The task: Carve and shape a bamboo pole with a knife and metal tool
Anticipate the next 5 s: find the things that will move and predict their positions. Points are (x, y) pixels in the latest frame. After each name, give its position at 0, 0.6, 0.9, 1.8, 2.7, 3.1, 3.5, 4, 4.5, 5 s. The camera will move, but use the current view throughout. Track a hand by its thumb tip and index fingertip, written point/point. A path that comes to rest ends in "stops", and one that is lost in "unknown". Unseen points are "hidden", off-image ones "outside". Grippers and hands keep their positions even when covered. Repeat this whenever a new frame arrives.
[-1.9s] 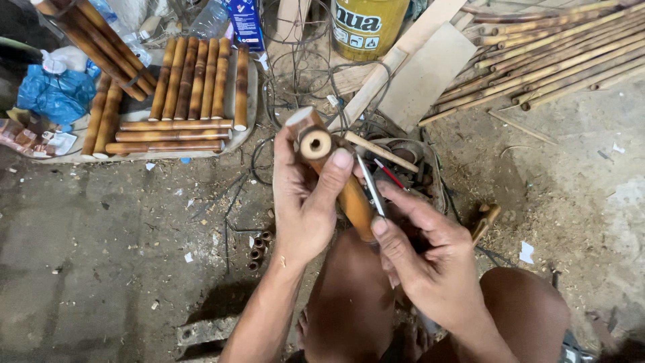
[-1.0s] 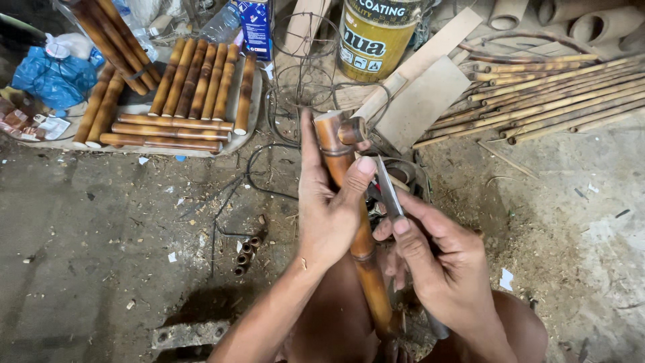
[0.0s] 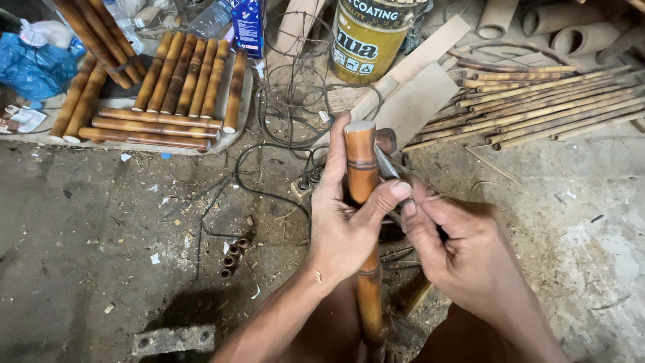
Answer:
metal-handled carving knife: (423, 214) (430, 229) (431, 241) (457, 273) (479, 275) (548, 288) (533, 294) (502, 267) (422, 208) (376, 228)
orange-brown bamboo pole with dark nodes and side stubs: (367, 244) (368, 243) (361, 230) (278, 176) (304, 265) (270, 302) stops
yellow-brown bamboo pole with side stubs: (416, 294) (416, 294) (416, 294) (416, 294) (416, 294) (416, 294) (454, 242) (508, 169) (476, 186) (320, 229)
left hand: (401, 186)/(344, 117) (398, 183)/(340, 121) (347, 149)/(339, 115) (258, 94)/(296, 113) (284, 217)/(284, 221) (371, 271)/(360, 269) (414, 321)/(420, 312) (410, 247)/(408, 239) (354, 291)/(380, 272) (319, 129)/(326, 136)
right hand: (404, 213)/(399, 221) (408, 199)/(386, 195) (421, 212)/(403, 194) (453, 244)/(446, 258) (482, 253)/(472, 258) (562, 273)/(550, 258) (552, 278)/(544, 260) (515, 246)/(501, 236) (391, 190)/(391, 170) (365, 220)/(354, 183)

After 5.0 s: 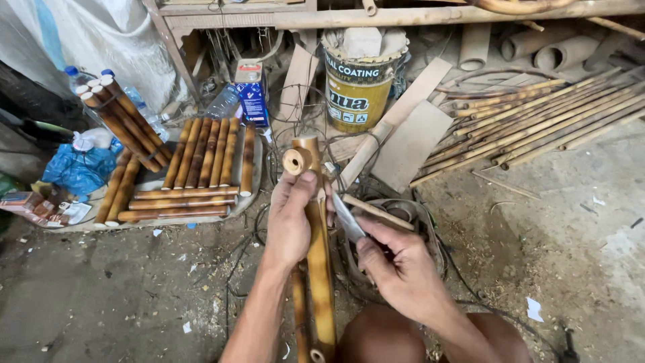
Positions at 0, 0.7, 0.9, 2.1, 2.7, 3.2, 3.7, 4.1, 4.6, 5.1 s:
metal-handled carving knife: (371, 252) (401, 194) (410, 207) (381, 186) (373, 185) (372, 181) (381, 188) (382, 187) (377, 191) (381, 194)
yellow-brown bamboo pole with side stubs: (316, 252) (322, 249) (323, 251) (314, 258) (311, 253) (315, 242) (317, 238) (319, 238) (321, 237) (321, 232)
left hand: (313, 177)/(319, 182) (359, 175)/(340, 206) (368, 185)/(374, 197) (366, 198)/(349, 178) (354, 192)/(337, 183) (361, 177)/(347, 169) (359, 170)/(341, 177) (361, 170)/(349, 172) (350, 171)/(341, 176) (360, 178)/(352, 185)
right hand: (360, 246)/(348, 216) (383, 193)/(372, 175) (384, 202)/(372, 186) (361, 186)/(369, 189) (363, 182)/(362, 185) (371, 175)/(357, 191) (369, 186)/(356, 170) (372, 186)/(360, 166) (363, 189)/(356, 170) (365, 192)/(352, 172)

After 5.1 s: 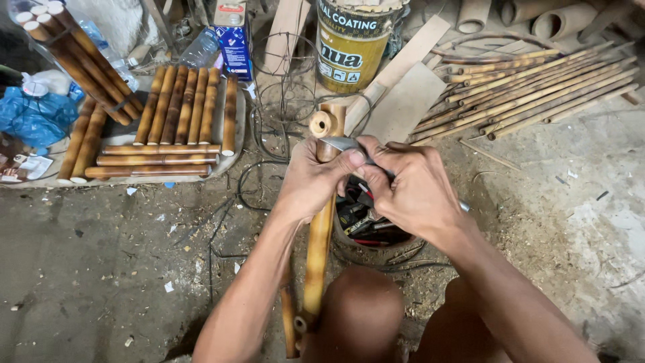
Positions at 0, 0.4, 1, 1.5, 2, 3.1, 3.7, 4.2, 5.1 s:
metal-handled carving knife: (388, 169) (393, 171) (397, 175) (393, 175) (389, 179) (386, 178) (377, 177) (421, 161) (465, 152)
yellow-brown bamboo pole with side stubs: (321, 218) (319, 218) (322, 214) (322, 215) (320, 218) (328, 220) (326, 219) (332, 220) (338, 236)
left hand: (365, 150)/(354, 159) (369, 147)/(348, 163) (370, 148)/(356, 160) (370, 140)/(358, 163) (360, 136)/(347, 170) (368, 140)/(360, 151) (348, 148)/(343, 155) (364, 161)/(367, 141) (416, 188)/(374, 185)
right hand: (370, 167)/(355, 143) (374, 169)/(365, 145) (378, 169)/(365, 148) (372, 167)/(362, 142) (368, 166)/(360, 139) (371, 162)/(369, 190) (371, 175)/(364, 157) (400, 148)/(391, 133) (453, 155)/(441, 174)

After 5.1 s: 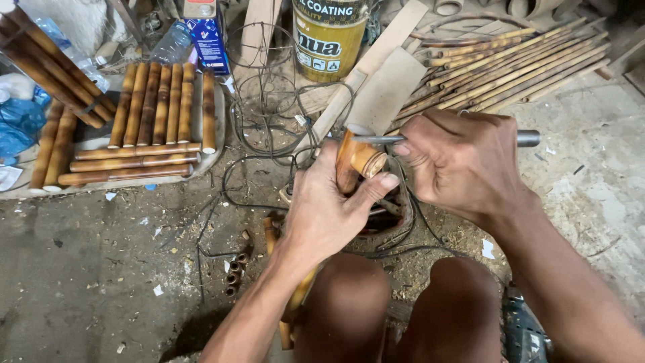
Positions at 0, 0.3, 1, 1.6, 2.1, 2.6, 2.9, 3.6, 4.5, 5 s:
metal-handled carving knife: (438, 139) (444, 143) (460, 144) (431, 176) (366, 218) (348, 225) (347, 224) (358, 218) (355, 200) (355, 187)
yellow-brown bamboo pole with side stubs: (317, 232) (328, 234) (338, 233) (320, 229) (320, 227) (317, 223) (317, 223) (308, 214) (304, 212) (309, 205)
left hand: (391, 179)/(351, 178) (409, 181)/(372, 179) (414, 185)/(370, 185) (357, 157)/(365, 152) (323, 141)/(343, 169) (333, 146)/(343, 161) (325, 143)/(334, 153) (299, 139)/(314, 150) (337, 171)/(332, 145) (343, 168)/(336, 132)
right hand: (427, 143)/(417, 163) (444, 172)/(412, 159) (440, 154)/(438, 169) (406, 168)/(420, 192) (359, 189)/(344, 207) (340, 183)/(328, 200) (342, 172)/(330, 185) (354, 170)/(341, 180) (341, 192)/(341, 164) (334, 191)/(330, 162)

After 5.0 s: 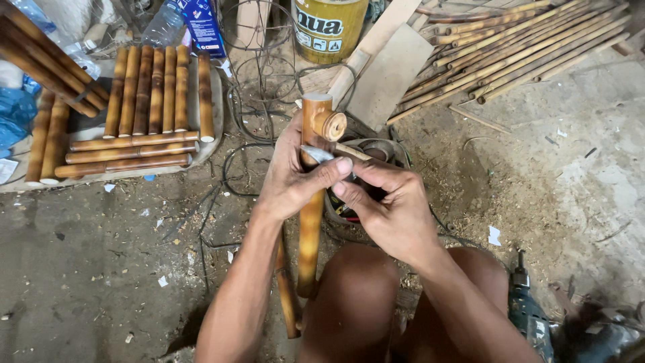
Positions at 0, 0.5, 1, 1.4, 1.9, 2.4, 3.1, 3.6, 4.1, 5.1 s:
metal-handled carving knife: (360, 184) (367, 177) (382, 180) (384, 182) (382, 184) (374, 186) (370, 194) (370, 189) (375, 189) (405, 176)
yellow-brown bamboo pole with side stubs: (310, 204) (309, 204) (313, 205) (316, 206) (315, 204) (313, 211) (306, 216) (307, 218) (310, 216) (315, 216)
left hand: (347, 163)/(339, 123) (343, 162)/(328, 147) (360, 171)/(341, 151) (358, 160)/(338, 144) (361, 155)/(339, 147) (355, 168)/(345, 168) (350, 174)/(340, 167) (347, 160)/(334, 179) (352, 156)/(333, 183) (353, 152)/(351, 142)
right hand: (337, 188)/(333, 157) (348, 179)/(347, 147) (358, 173)/(353, 144) (367, 180)/(361, 149) (369, 177)/(365, 144) (363, 186)/(357, 153) (359, 190)/(345, 157) (361, 185)/(361, 153) (364, 184)/(365, 155) (384, 170)/(385, 139)

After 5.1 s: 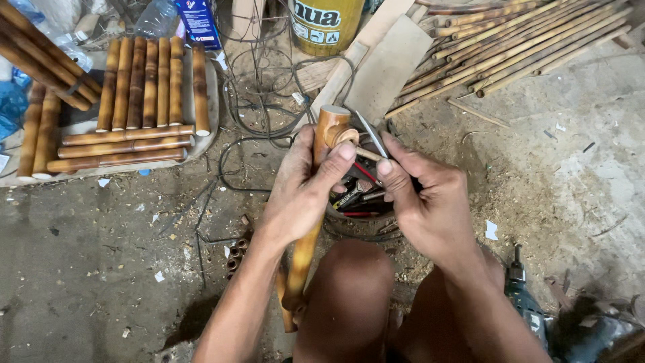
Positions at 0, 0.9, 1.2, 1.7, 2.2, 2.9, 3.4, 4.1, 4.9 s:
metal-handled carving knife: (403, 173) (407, 170) (421, 146) (421, 144) (436, 140) (438, 142) (435, 146) (425, 161) (366, 193)
yellow-brown bamboo pole with side stubs: (310, 214) (312, 222) (314, 226) (316, 229) (322, 242) (321, 233) (321, 234) (312, 227) (310, 213)
left hand: (349, 148)/(347, 138) (336, 153)/(347, 156) (374, 177)/(368, 159) (392, 170)/(353, 181) (404, 181)/(402, 173) (396, 171)/(390, 155) (395, 172)/(385, 167) (350, 149)/(350, 146) (362, 163)/(340, 138)
right hand: (381, 166)/(383, 135) (386, 155)/(374, 165) (406, 146)/(381, 141) (423, 170)/(377, 142) (436, 158)/(402, 165) (443, 163)/(391, 151) (435, 168)/(390, 150) (408, 150)/(402, 171) (359, 180)/(353, 184)

